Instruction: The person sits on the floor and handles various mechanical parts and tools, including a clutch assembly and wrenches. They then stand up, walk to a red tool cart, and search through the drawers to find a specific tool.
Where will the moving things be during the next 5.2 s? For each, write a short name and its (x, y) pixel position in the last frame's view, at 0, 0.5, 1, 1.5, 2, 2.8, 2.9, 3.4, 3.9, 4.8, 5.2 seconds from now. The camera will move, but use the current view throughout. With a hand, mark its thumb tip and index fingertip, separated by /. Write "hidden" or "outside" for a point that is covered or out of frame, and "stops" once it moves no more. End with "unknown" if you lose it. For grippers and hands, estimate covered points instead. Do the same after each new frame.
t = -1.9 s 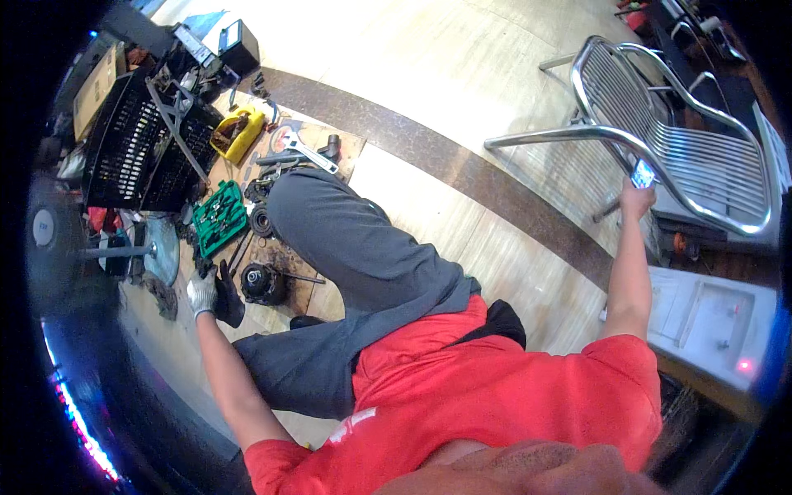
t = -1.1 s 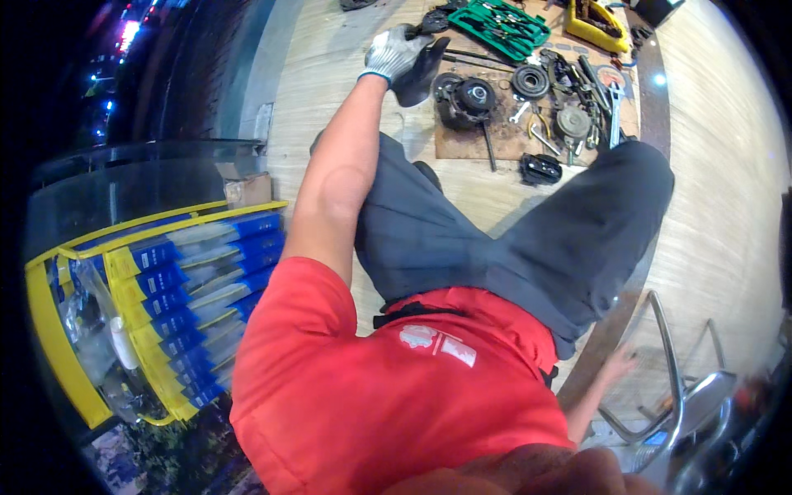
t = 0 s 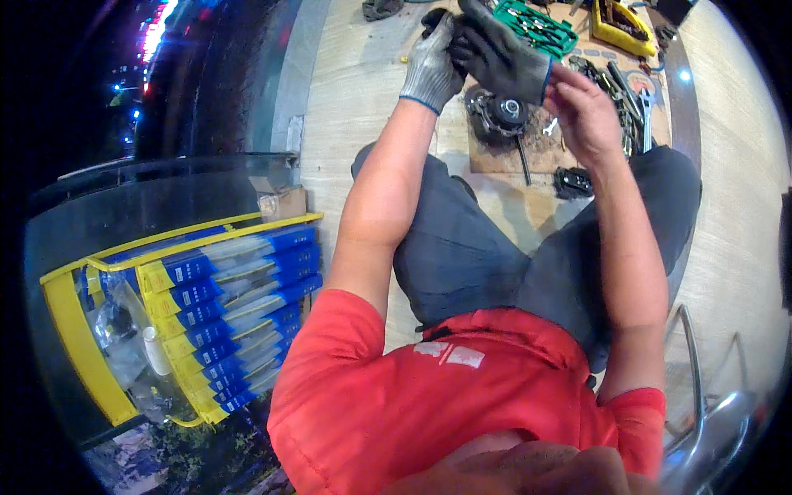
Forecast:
grey and black work glove: (505, 57) (515, 48) (490, 52) (465, 56) (440, 62) (454, 59) (455, 59) (460, 62) (458, 54) (468, 49) (475, 42)
left hand: (449, 17)/(455, 15) outside/(478, 1) outside (406, 18)/(401, 10) (415, 14)/(405, 7) (446, 13)/(434, 6) (448, 10)/(438, 5) (451, 22)/(445, 7) (456, 8)/(432, 2) (470, 18)/(455, 10) (468, 23)/(452, 15)
right hand: (561, 86)/(547, 64) (609, 92)/(601, 70) (428, 344)/(394, 319) (494, 243)/(469, 224) (601, 92)/(607, 80) (586, 103)/(587, 87) (587, 102)/(588, 85) (590, 101)/(592, 85) (591, 113)/(589, 94) stops

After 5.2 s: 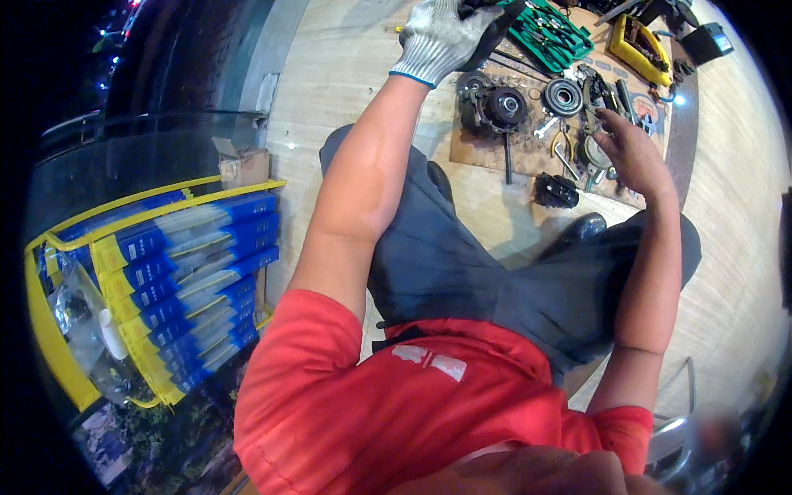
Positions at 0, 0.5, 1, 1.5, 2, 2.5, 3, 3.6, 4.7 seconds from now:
left hand: (491, 11)/outside (489, 15)/outside (479, 18)/(491, 4) (486, 21)/(494, 2) (485, 27)/(497, 9) (495, 24)/(484, 4) (498, 14)/outside stops
right hand: (597, 135)/(600, 112) (596, 134)/(599, 112) (595, 130)/(598, 110) (599, 131)/(601, 109) (598, 132)/(599, 111) (606, 129)/(606, 108) (635, 123)/(634, 105) (672, 102)/(682, 95) (625, 124)/(624, 105)

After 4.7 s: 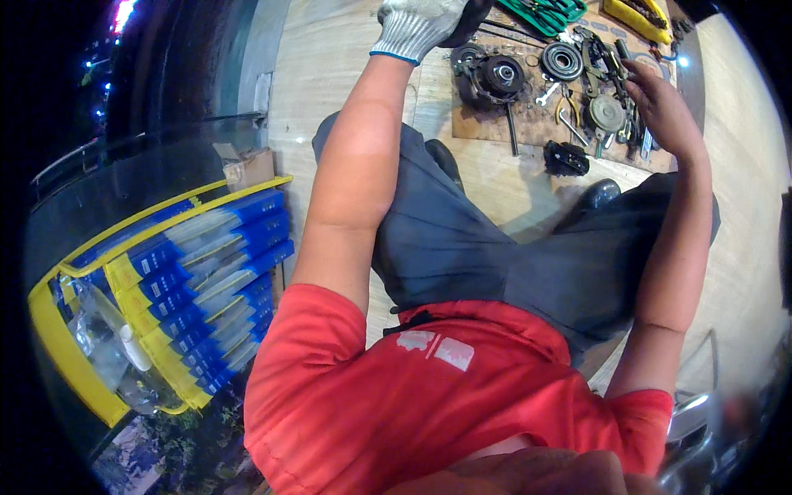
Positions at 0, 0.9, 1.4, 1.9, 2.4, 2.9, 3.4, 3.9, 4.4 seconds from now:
grey and black work glove: hidden (456, 9) (455, 9) (454, 10) (440, 21) (448, 18) (445, 22) (449, 21) (453, 21)
right hand: (627, 82)/(624, 62) (610, 116)/(607, 88) (624, 135)/(616, 105) (624, 134)/(618, 107) (613, 117)/(608, 96) (606, 110)/(604, 94) (591, 116)/(588, 97) stops

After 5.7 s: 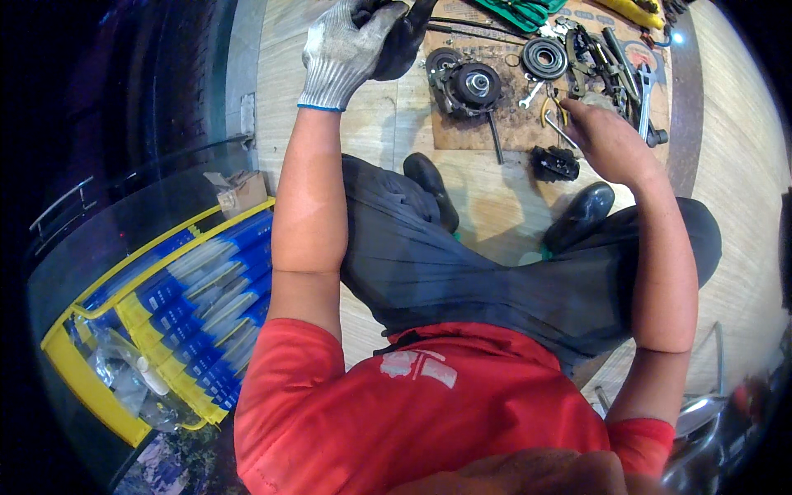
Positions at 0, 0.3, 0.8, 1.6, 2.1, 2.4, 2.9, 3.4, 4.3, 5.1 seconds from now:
left hand: (396, 7)/outside (399, 17)/outside (403, 6)/outside (383, 20)/outside outside (390, 3)/outside (390, 7)/outside stops

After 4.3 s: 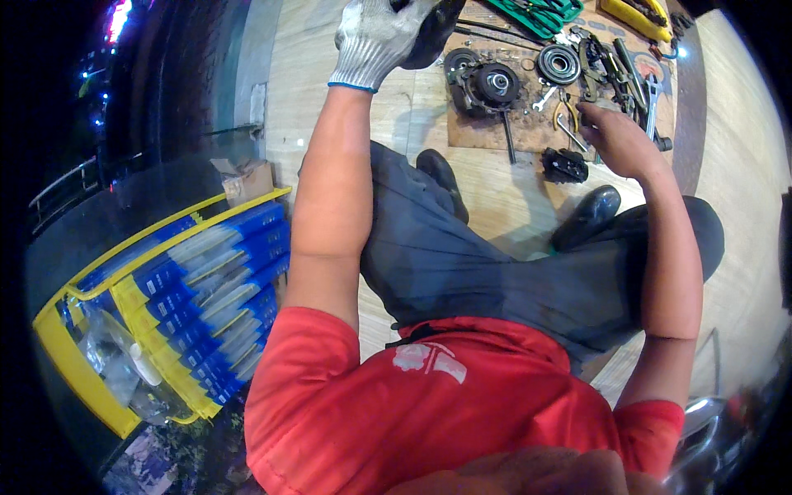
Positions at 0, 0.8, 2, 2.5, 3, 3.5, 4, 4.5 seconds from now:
grey and black work glove: (432, 36) (436, 34) (448, 19) (424, 1) hidden hidden hidden (398, 42)
left hand: (434, 2)/outside (435, 2)/outside outside outside outside outside outside outside
right hand: (586, 129)/(582, 107) (584, 128)/(581, 108) (567, 111)/(573, 107) (521, 88)/(530, 76) (520, 79)/(528, 75) (512, 79)/(530, 76) (515, 86)/(528, 77) (552, 64)/(575, 66)

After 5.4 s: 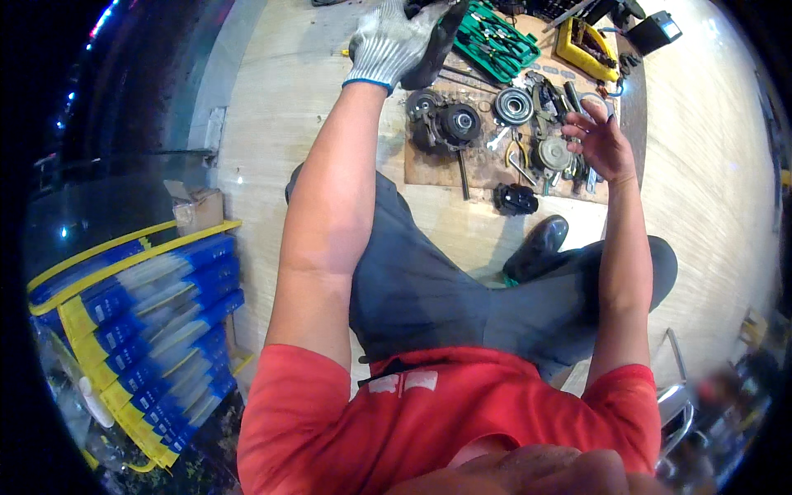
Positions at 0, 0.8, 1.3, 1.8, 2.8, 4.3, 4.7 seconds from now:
grey and black work glove: (434, 48) (493, 95) (501, 78) (486, 67) (515, 117) (520, 101) (534, 71)
left hand: (428, 19)/(439, 4) (466, 25)/(470, 24) (459, 11)/(472, 17) (423, 2)/(448, 12) (514, 103)/(501, 104) (527, 115)/(520, 101) (531, 100)/(525, 98)
right hand: (616, 116)/(579, 102) (525, 118)/(533, 96) (566, 65)/(535, 83) (533, 101)/(518, 82) (522, 99)/(526, 106) (532, 103)/(521, 99) (543, 82)/(534, 66)

